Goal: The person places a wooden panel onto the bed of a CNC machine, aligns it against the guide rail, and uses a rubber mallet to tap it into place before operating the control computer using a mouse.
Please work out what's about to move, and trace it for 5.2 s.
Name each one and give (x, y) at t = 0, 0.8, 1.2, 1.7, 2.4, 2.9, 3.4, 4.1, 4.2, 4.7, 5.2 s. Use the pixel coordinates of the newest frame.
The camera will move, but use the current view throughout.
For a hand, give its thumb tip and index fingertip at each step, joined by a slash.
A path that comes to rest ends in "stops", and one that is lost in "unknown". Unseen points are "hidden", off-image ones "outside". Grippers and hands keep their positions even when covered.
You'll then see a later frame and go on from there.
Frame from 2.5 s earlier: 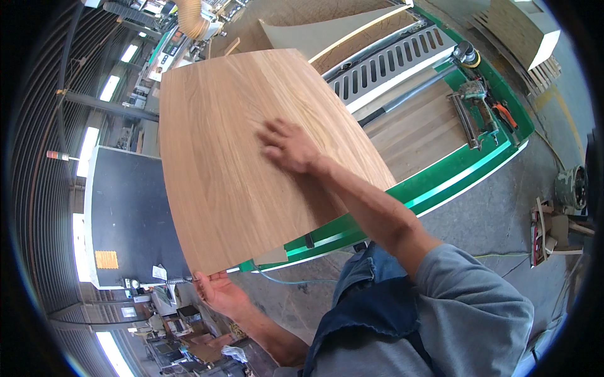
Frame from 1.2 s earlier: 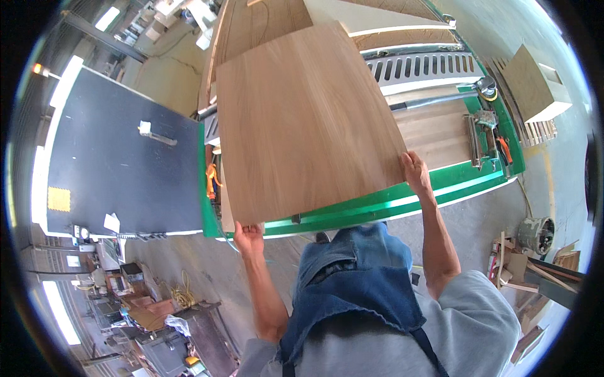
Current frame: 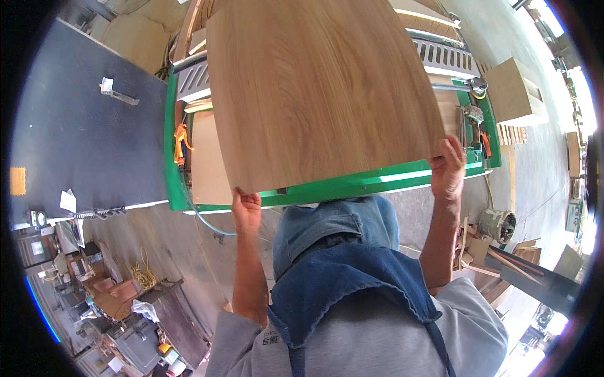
large wood-grain panel: (316, 80) (114, 156) (151, 156) (152, 159) (130, 156) (138, 152) (160, 148) (179, 148) stops
left hand: (235, 189)/(240, 185) (148, 241)/(117, 227) (148, 253)/(138, 239) (156, 251)/(143, 237) (140, 251)/(124, 234) (127, 248)/(125, 231) (153, 238)/(155, 225) (183, 231)/(185, 219) (186, 229)/(187, 218) (191, 227)/(192, 216) (193, 234)/(190, 221)
right hand: (444, 139)/(440, 136) (186, 216)/(182, 195) (266, 151)/(271, 136) (272, 149)/(277, 142) (255, 195)/(247, 175) (262, 214)/(256, 201) (275, 211)/(271, 200) (287, 202)/(284, 191) stops

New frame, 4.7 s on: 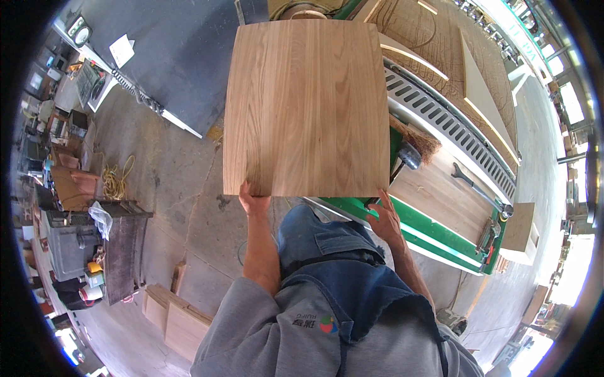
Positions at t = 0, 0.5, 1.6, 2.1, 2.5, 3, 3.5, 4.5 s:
large wood-grain panel: (306, 106) (306, 107) (307, 67) (331, 57) (362, 56) (427, 90) (456, 136) (416, 75)
left hand: (246, 181)/(250, 171) (246, 190)/(247, 175) (280, 199)/(252, 144) (334, 205)/(314, 144) (387, 205)/(379, 145) (405, 208)/(399, 177) (381, 203)/(382, 176) (306, 189)/(309, 177)
right hand: (370, 217)/(371, 207) (372, 218)/(373, 207) (366, 214)/(365, 198) (366, 218)/(367, 193) (380, 232)/(386, 196) (451, 222)/(477, 190) (469, 220)/(473, 208) (436, 136)/(432, 129)

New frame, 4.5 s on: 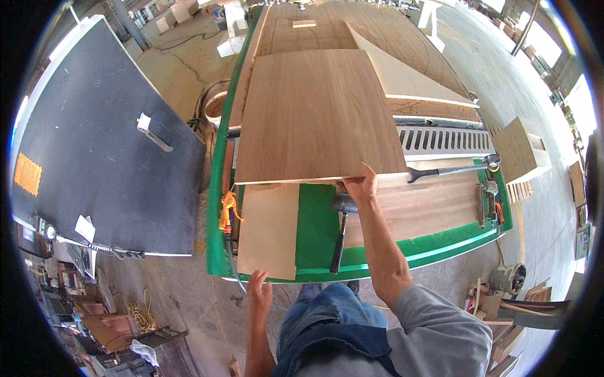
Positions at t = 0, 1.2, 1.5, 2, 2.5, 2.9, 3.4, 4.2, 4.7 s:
left hand: (268, 283)/(266, 273) (307, 364)/(309, 360) outside outside outside (247, 360)/(252, 358) (184, 344)/(182, 342) (155, 351)/(147, 354) (155, 360)/(149, 361)
right hand: (362, 164)/(356, 158) (364, 267)/(360, 263) (344, 278)/(341, 274) (320, 278)/(313, 261) (324, 272)/(321, 254) (336, 274)/(332, 254) (287, 291)/(292, 284) (151, 342)/(156, 340) (154, 331)/(159, 329)

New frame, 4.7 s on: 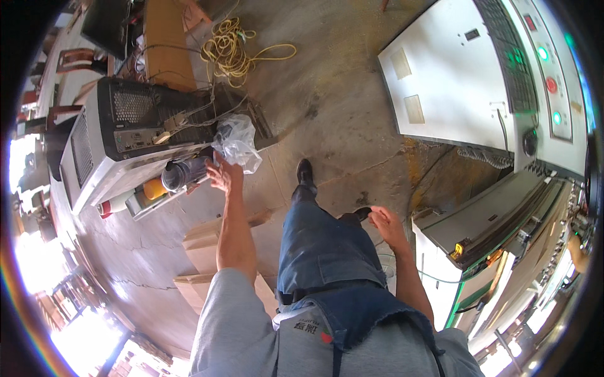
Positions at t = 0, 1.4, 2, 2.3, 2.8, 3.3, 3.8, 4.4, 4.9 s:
large wood-grain panel: (528, 273) (528, 273) (535, 267) (543, 261) (560, 251) (559, 252) (555, 246) stops
left hand: (233, 167)/(214, 152) (504, 225)/(498, 222) (507, 162)/(503, 161) (533, 197)/(530, 198) (549, 233)/(546, 236) (549, 227)/(545, 231) (558, 209)/(554, 213) (553, 211)/(551, 213) (551, 212)/(549, 213)
right hand: (375, 215)/(372, 209) (511, 244)/(508, 240) (494, 282)/(492, 278) (504, 278)/(501, 275) (518, 263)/(517, 262) (527, 254)/(525, 250) (534, 242)/(531, 241) (531, 253)/(528, 251) (529, 253)/(526, 251)

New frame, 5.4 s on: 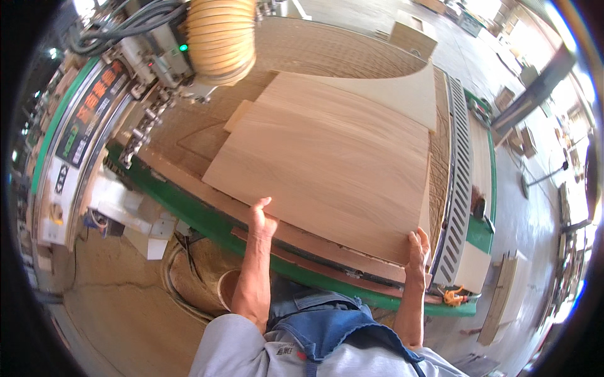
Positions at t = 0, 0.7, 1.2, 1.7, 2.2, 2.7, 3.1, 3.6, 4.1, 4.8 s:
large wood-grain panel: (330, 165) (315, 162) (299, 165) (304, 161) (346, 167) (351, 172) (352, 173) (352, 168) (333, 161) (350, 172)
left hand: (268, 199)/(269, 191) (220, 171)/(207, 168) (228, 175)/(215, 171) (226, 174)/(216, 168) (219, 171)/(213, 165) (227, 168)/(219, 160) (218, 161)/(209, 152) (230, 167)/(220, 157) (233, 172)/(222, 161) (212, 148)/(211, 144)
right hand: (413, 234)/(416, 227) (414, 233)/(417, 226) (418, 236)/(420, 232) (415, 241)/(420, 235) (400, 247)/(416, 240) (398, 244)/(415, 237) (398, 243)/(417, 238) (396, 242)/(416, 237) (395, 232)/(410, 222) (398, 268)/(412, 262)

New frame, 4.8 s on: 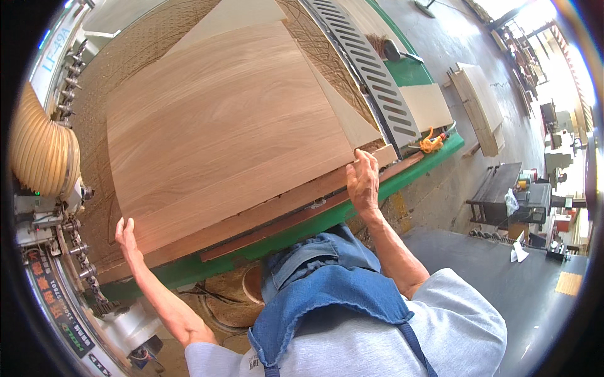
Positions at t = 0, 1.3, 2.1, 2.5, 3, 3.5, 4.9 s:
large wood-grain panel: (225, 127) (211, 133) (209, 131) (210, 131) (220, 129) (228, 127) (214, 137)
left hand: (128, 220)/(126, 216) (140, 216)/(142, 215) (148, 227)/(141, 225) (153, 221)/(142, 224) (148, 223)/(136, 223) (147, 222)/(136, 222) (167, 199)/(146, 199)
right hand: (351, 166)/(359, 150) (358, 144)/(359, 140) (345, 150)/(355, 137) (330, 149)/(339, 126) (324, 151)/(337, 128) (318, 153)/(335, 129) (254, 31)/(265, 15)

